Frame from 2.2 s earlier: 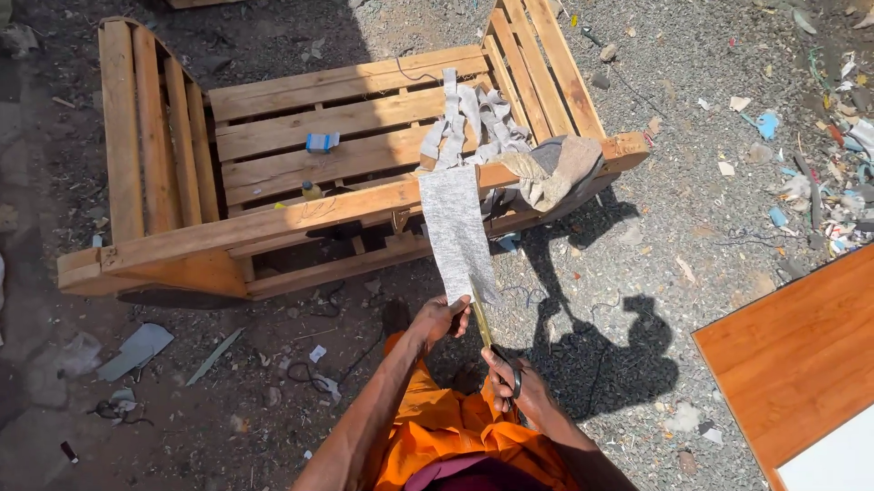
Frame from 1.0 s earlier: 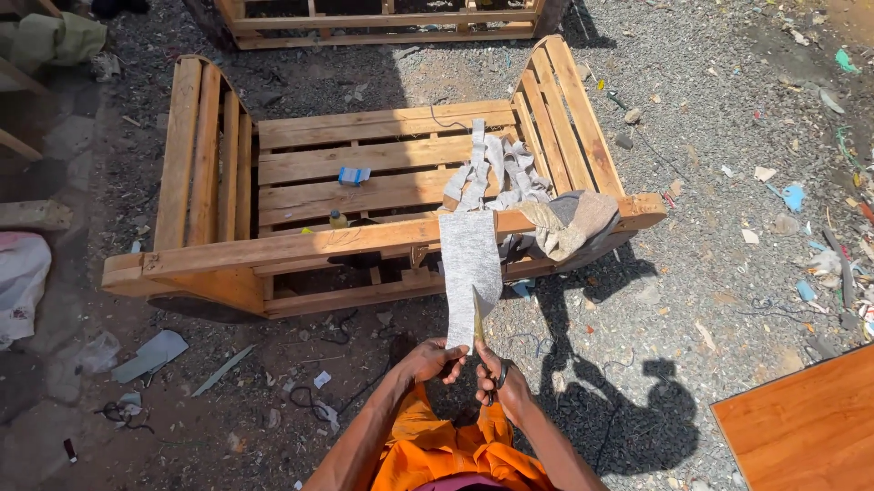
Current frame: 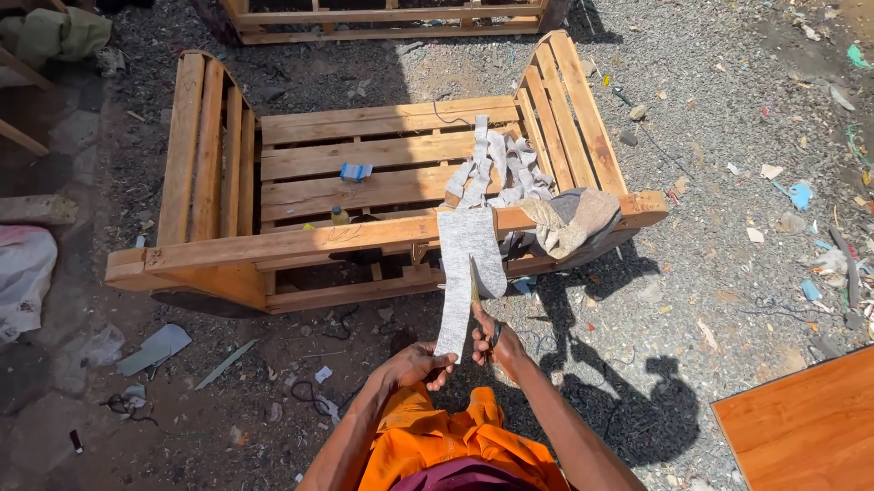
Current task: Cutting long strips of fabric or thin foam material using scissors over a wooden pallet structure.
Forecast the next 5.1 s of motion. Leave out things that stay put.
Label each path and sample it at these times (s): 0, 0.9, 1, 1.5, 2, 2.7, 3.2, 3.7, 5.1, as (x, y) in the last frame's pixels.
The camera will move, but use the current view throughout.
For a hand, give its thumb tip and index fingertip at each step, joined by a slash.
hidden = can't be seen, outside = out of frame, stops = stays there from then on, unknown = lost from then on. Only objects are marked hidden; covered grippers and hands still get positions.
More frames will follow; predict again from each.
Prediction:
scissors with brass blades: (478, 310) (475, 278) (471, 268) (463, 260) (459, 248) (480, 263) (484, 263) (470, 258) (462, 234)
long light grey fabric piece: (464, 263) (455, 266) (452, 256) (449, 256) (442, 259) (461, 242) (467, 231) (460, 236) (448, 230)
left hand: (455, 358)/(446, 368) (425, 371)/(428, 377) (424, 376)/(426, 381) (393, 367)/(377, 376) (361, 388)/(350, 395) (446, 231)/(433, 248) (454, 218)/(440, 235) (458, 230)/(449, 246) (451, 253)/(442, 262)
right hand: (475, 299)/(472, 336) (470, 271)/(462, 298) (467, 274)/(460, 289) (460, 257)/(459, 284) (453, 256)/(460, 280) (472, 273)/(486, 291) (483, 268)/(492, 300) (464, 264)/(474, 290) (456, 232)/(459, 265)

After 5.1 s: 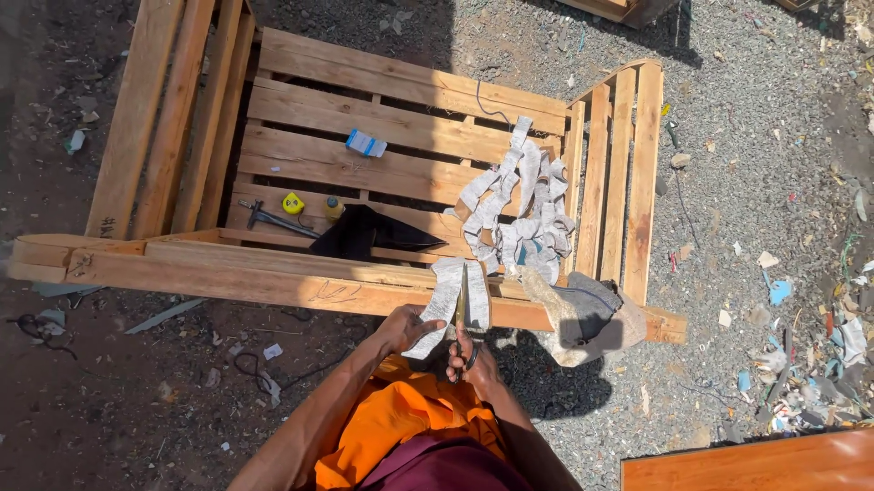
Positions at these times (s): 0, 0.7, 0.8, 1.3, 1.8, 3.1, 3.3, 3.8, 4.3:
scissors with brass blades: (466, 321) (462, 318) (460, 320) (459, 315) (460, 289) (486, 270) (494, 270) (579, 292) (572, 350)
long light grey fabric piece: (449, 295) (447, 286) (450, 289) (452, 284) (459, 263) (468, 260) (475, 259) (485, 263) (633, 78)
left hand: (445, 324)/(431, 329) (449, 261)/(428, 258) (455, 254)/(437, 268) (454, 261)/(442, 281) (457, 253)/(447, 272) (449, 283)/(438, 301) (458, 278)/(441, 299) (511, 198)/(486, 217) (618, 114)/(616, 90)
right hand: (460, 320)/(451, 352) (456, 329)/(456, 360) (456, 328)/(454, 361) (457, 315)/(451, 350) (465, 290)/(444, 322) (491, 274)/(474, 298) (508, 275)/(481, 295) (594, 304)/(559, 311) (570, 362)/(551, 353)

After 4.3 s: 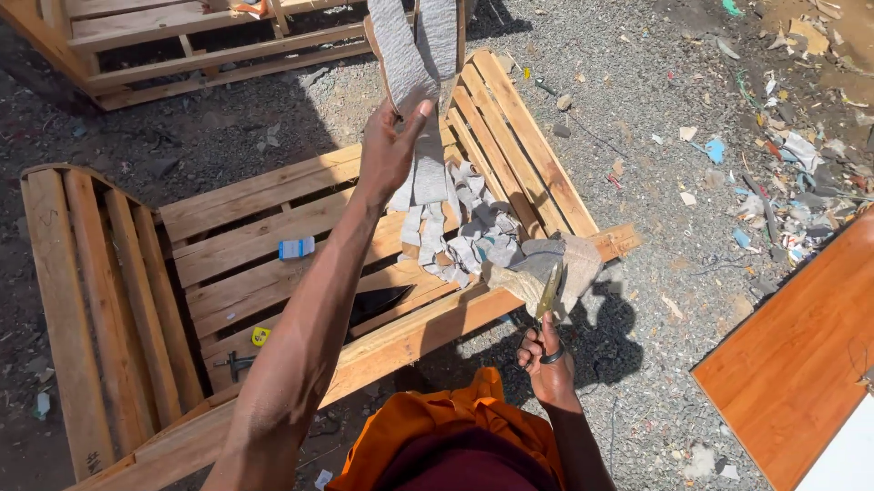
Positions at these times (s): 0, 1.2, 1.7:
scissors with brass blades: (548, 310) (556, 269) (551, 242)
long light grey fabric piece: (421, 89) (452, 222) (452, 222)
beige cloth: (549, 278) (534, 278) (443, 283)
left hand: (433, 117)/(426, 100) (472, 346)/(461, 341) (418, 299)/(414, 310)
right hand: (550, 320)/(535, 323) (531, 293)/(537, 297) (528, 276)/(528, 277)

